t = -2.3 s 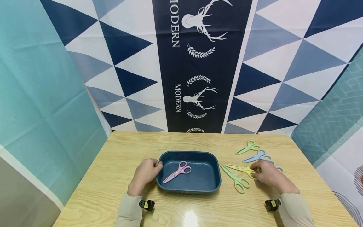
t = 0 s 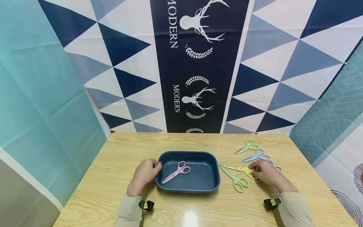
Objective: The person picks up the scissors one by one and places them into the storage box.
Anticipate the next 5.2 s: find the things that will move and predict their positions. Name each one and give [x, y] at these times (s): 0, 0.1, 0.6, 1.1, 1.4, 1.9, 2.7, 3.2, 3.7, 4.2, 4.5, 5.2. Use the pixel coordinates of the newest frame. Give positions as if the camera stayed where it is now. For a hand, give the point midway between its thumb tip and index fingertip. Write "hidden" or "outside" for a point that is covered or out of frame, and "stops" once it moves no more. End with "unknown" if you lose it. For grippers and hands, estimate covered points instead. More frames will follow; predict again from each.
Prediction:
yellow scissors: [242, 169] [242, 169] [241, 168] [241, 167] [241, 166] [240, 162] [235, 157] [234, 156] [232, 153] [228, 150] [227, 150] [224, 149]
right hand: [256, 171] [256, 171] [256, 170] [255, 169] [255, 168] [254, 164] [249, 159] [248, 158] [245, 154] [243, 151] [242, 151] [238, 150]

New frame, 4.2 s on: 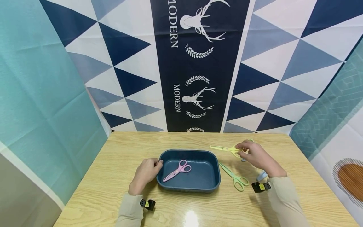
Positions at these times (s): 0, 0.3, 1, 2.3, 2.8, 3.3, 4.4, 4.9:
yellow scissors: [229, 149] [228, 149] [224, 148] [216, 149] [215, 150] [212, 150] [208, 152] [205, 153]
right hand: [243, 150] [242, 150] [238, 149] [230, 149] [228, 149] [226, 150] [221, 151] [218, 151]

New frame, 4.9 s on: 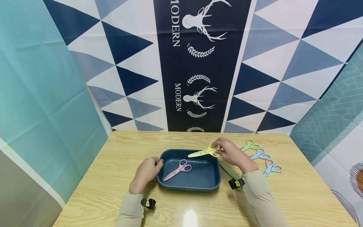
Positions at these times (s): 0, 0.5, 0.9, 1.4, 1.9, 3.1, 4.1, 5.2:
yellow scissors: [206, 152] [203, 153] [201, 154] [199, 155] [197, 157] [189, 159] [185, 161] [183, 165]
right hand: [219, 150] [216, 150] [214, 151] [212, 152] [209, 153] [203, 153] [197, 155] [195, 158]

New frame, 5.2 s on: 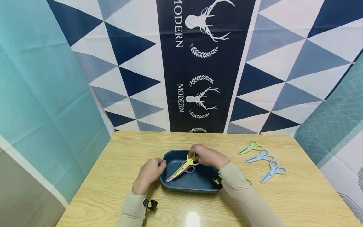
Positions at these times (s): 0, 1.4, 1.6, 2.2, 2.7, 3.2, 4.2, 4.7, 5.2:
yellow scissors: [185, 166] [184, 171] [184, 171] [184, 173] [184, 175] stops
right hand: [198, 159] [196, 164] [196, 164] [195, 165] [194, 167] stops

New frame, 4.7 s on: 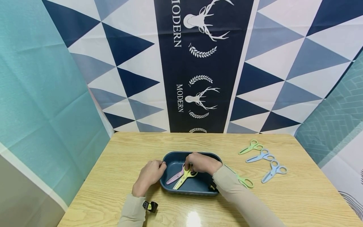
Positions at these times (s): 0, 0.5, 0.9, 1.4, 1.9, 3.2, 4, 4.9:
right hand: [194, 171] [194, 170] [193, 170] [191, 168] [190, 165] [198, 158] [205, 153] [210, 152]

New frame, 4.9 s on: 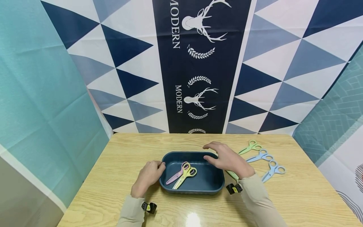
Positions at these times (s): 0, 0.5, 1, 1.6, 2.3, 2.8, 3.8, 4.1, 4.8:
right hand: [209, 153] [214, 152] [219, 151] [225, 152] [231, 154] [237, 155] [252, 154] [257, 154] [267, 155]

